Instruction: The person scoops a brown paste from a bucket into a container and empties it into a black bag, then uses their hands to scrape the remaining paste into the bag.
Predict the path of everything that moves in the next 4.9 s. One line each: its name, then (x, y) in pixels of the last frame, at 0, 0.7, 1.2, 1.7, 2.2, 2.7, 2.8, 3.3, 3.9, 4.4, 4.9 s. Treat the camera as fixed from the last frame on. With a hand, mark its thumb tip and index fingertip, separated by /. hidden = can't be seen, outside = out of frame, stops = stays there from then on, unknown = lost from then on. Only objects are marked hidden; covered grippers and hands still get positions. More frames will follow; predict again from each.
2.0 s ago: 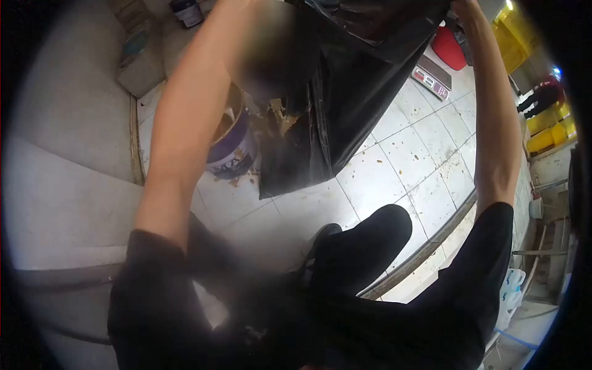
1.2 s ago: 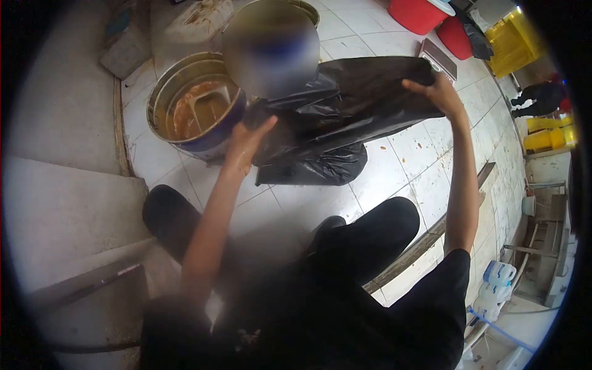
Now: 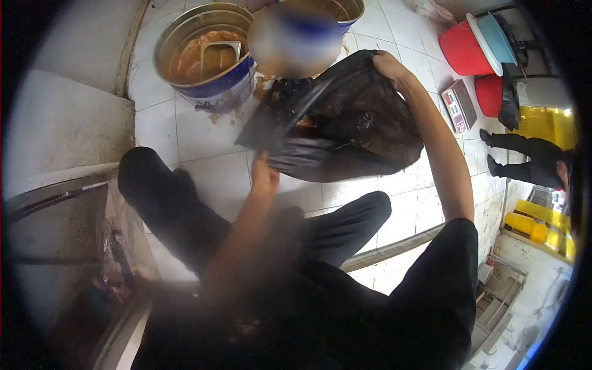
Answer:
black plastic bag: (338, 125) (323, 145) (326, 136) (313, 141) (315, 136) (310, 133) (311, 133) (306, 136) (330, 124) (318, 134) (312, 127)
left hand: (262, 148)/(267, 142) (285, 119)/(281, 95) (272, 82)/(280, 87) (277, 109)/(281, 96) (280, 104)/(275, 95) (284, 89)/(287, 96) (290, 88)/(293, 95) (277, 114)/(272, 108) (300, 70)/(307, 77) (293, 79)/(296, 86) (276, 99)/(269, 89)
right hand: (364, 61)/(359, 62) (376, 142)/(376, 142) (406, 182)/(404, 170) (368, 192)/(360, 188) (359, 174)/(367, 177) (368, 167)/(360, 161) (373, 163)/(366, 155) (329, 181)/(338, 183) (396, 156)/(391, 150) (389, 158)/(383, 152) (340, 171)/(350, 176)

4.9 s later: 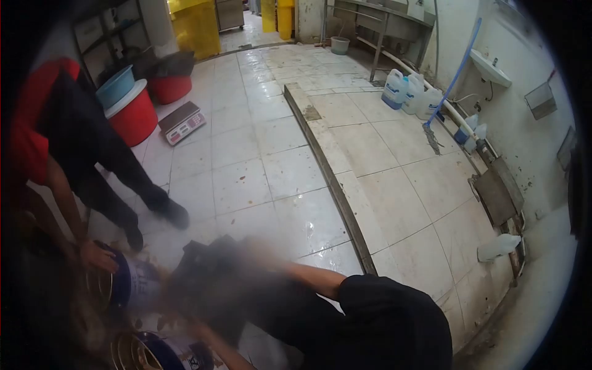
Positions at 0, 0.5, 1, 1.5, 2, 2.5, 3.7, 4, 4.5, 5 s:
black plastic bag: (208, 282) (202, 280) (172, 286) (206, 290) (212, 287) (210, 283) (207, 286) (212, 284) (201, 268) (166, 282)
left hand: (192, 312)/(185, 317) (158, 303)/(163, 297) (126, 317)/(125, 304) (186, 327)/(188, 324) (217, 309)/(208, 302) (203, 300)/(187, 302) (183, 310)/(195, 317) (190, 295)/(203, 300) (171, 302)/(169, 293) (123, 313)/(121, 301)
right hand: (242, 254)/(245, 243) (205, 229)/(205, 228) (164, 185)/(154, 188) (202, 241)/(210, 234) (212, 267)/(207, 266) (208, 245)/(194, 244) (204, 240)/(200, 236) (221, 244)/(224, 245) (189, 198)/(181, 205) (132, 177)/(124, 180)

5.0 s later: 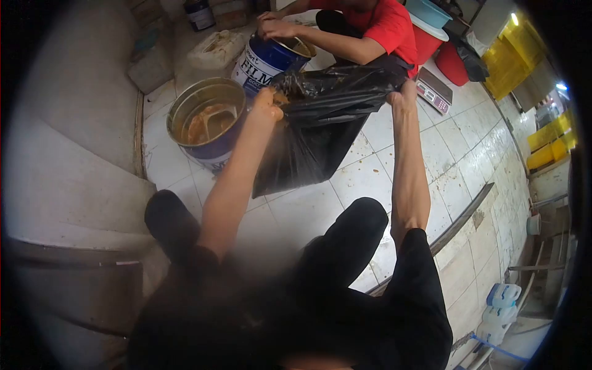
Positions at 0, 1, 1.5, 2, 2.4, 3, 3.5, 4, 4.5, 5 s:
black plastic bag: (319, 125) (315, 165) (309, 159) (314, 165) (314, 165) (309, 172) (297, 183) (309, 179) (296, 182) (302, 186)
square metal container: (218, 121) (218, 121) (218, 121) (218, 121) (218, 121) (218, 121) (223, 130) (217, 135) (218, 118) (208, 134)
left hand: (268, 87)/(279, 83) (281, 152)/(271, 150) (277, 153)/(264, 150) (291, 154)/(289, 138) (279, 148)/(272, 132) (278, 166)/(273, 167) (285, 169)/(279, 172) (290, 168)/(284, 168) (286, 171)/(282, 160) (286, 174)/(289, 174)
right hand: (398, 71)/(393, 64) (339, 173)/(340, 143) (347, 109)/(347, 105) (337, 176)/(332, 169) (347, 179)/(346, 175) (297, 142)/(297, 133) (221, 120)/(222, 113) (216, 132)/(211, 117) (221, 114)/(228, 99) (205, 133)/(198, 131)

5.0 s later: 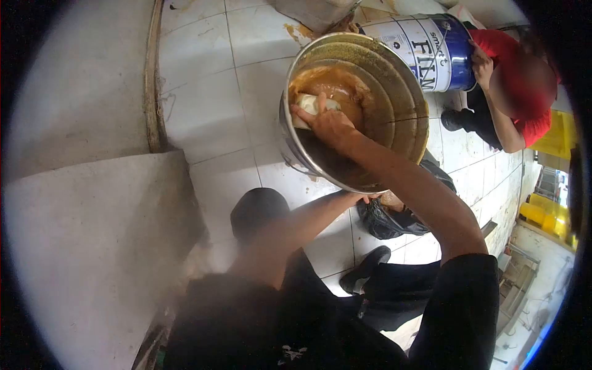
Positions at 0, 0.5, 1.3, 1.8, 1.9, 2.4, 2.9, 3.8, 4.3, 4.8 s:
black plastic bag: (396, 208) (392, 209) (407, 202) (406, 197) (403, 196) (405, 201) (401, 194) (412, 207) stops
square metal container: (314, 113) (319, 115) (362, 97) (483, 155) (476, 178) (418, 198) (433, 199) (471, 215) (480, 232) (479, 232)
left hand: (381, 187)/(380, 182) (382, 189)/(380, 188) (382, 193)/(377, 177) (379, 182)/(372, 175) (377, 177)/(371, 170) (385, 179)/(370, 167) (382, 174)/(371, 168) (402, 185)/(393, 180) stops
right hand: (317, 117)/(297, 103) (325, 110)/(305, 97) (400, 85)/(380, 58) (510, 164)/(502, 133) (501, 186)/(495, 155) (436, 193)/(432, 174) (442, 204)/(436, 188) (477, 227)/(472, 216) (485, 242)/(480, 237) (488, 242)/(482, 239)

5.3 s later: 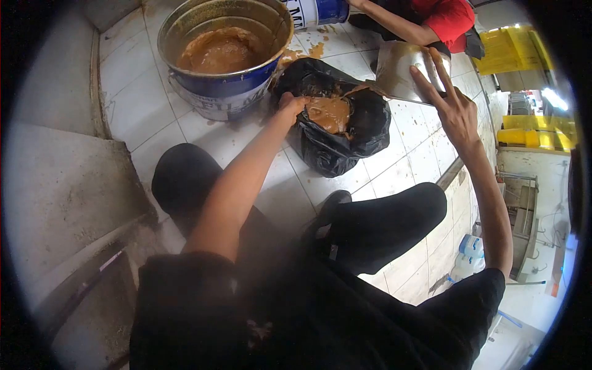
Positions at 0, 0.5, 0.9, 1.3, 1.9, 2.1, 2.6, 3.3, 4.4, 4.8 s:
black plastic bag: (331, 117) (331, 117) (330, 117) (331, 116) (331, 115) (334, 116) (331, 126) (327, 117) (326, 126) (322, 129)
square metal container: (410, 73) (409, 72) (396, 72) (396, 72) (397, 69) (374, 82) (353, 93) (383, 88) (225, 48) (218, 57)
left hand: (311, 99)/(298, 100) (309, 99)/(295, 100) (311, 101)/(293, 99) (318, 96)/(296, 94) (314, 96)/(292, 94) (316, 97)/(298, 91) (311, 97)/(300, 96) (309, 99)/(297, 98) (308, 109)/(294, 105) (305, 114)/(294, 107)
right hand: (443, 94)/(413, 72) (440, 93)/(412, 71) (421, 90)/(397, 69) (423, 92)/(397, 67) (418, 94)/(398, 69) (401, 101)/(372, 81) (378, 100)/(375, 76) (398, 101)/(396, 88) (246, 45)/(222, 38) (222, 51)/(215, 47)

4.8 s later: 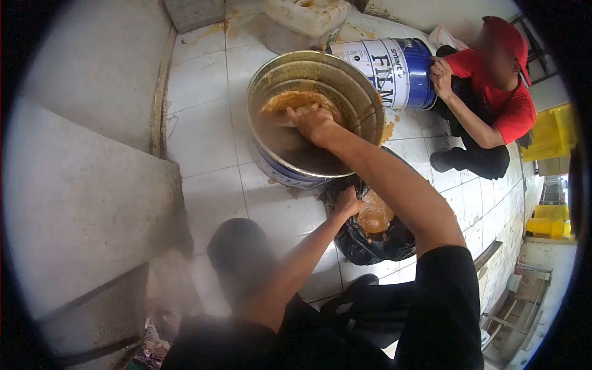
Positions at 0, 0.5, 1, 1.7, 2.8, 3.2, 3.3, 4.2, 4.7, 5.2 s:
black plastic bag: (373, 217) (367, 208) (362, 211) (362, 211) (373, 202) stops
square metal container: (298, 125) (351, 98) (344, 101) (343, 105) (399, 98) (426, 168) (425, 182) (302, 234) (324, 232) hidden
left hand: (362, 200)/(354, 190) (356, 204)/(337, 186) (332, 204)/(312, 209) (309, 215)/(299, 222) (298, 116)/(294, 110) (305, 119)/(301, 113) (307, 121)/(303, 115) (304, 136)/(308, 118) (309, 152)/(303, 143) (312, 144)/(307, 129)
right hand: (303, 121)/(297, 111) (385, 106)/(390, 73) (378, 114)/(384, 80) (381, 117)/(380, 88) (426, 126)/(425, 102) (444, 193)/(449, 171) (439, 208)/(445, 187) (321, 256)/(332, 240) (343, 232)/(350, 233) (383, 155)/(376, 157)

